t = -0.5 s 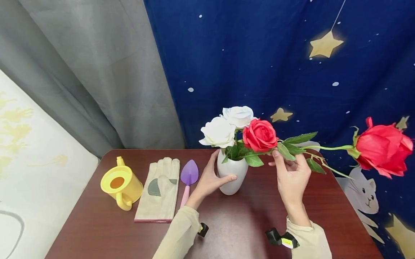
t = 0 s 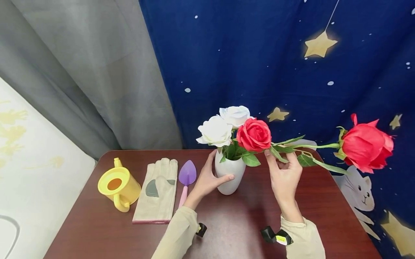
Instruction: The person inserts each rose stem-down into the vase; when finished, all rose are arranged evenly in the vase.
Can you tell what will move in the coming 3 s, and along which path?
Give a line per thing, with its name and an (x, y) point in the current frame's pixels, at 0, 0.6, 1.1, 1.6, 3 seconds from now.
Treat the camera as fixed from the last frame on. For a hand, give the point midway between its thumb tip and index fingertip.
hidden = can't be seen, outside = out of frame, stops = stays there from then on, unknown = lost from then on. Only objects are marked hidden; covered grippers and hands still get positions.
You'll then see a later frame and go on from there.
red rose with long stem: (365, 147) (335, 142) (315, 139) (290, 137) (262, 137)
right hand: (268, 148) (254, 157) (246, 155) (241, 155) (238, 152)

